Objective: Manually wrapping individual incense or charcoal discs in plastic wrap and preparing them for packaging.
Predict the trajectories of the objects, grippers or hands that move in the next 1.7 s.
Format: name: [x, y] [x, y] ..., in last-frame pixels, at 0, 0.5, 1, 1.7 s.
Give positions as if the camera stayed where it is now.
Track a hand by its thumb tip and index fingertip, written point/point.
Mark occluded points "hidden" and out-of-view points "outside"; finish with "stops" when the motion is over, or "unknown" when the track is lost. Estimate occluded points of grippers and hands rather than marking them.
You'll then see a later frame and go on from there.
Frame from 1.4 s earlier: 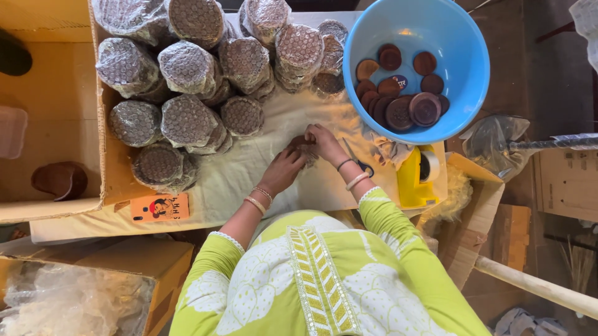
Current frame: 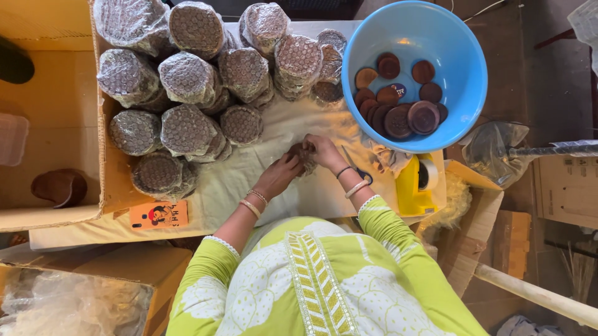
right hand: [306, 153]/[307, 146] [324, 139]/[331, 120] [324, 136]/[328, 137] [314, 149]/[309, 131]

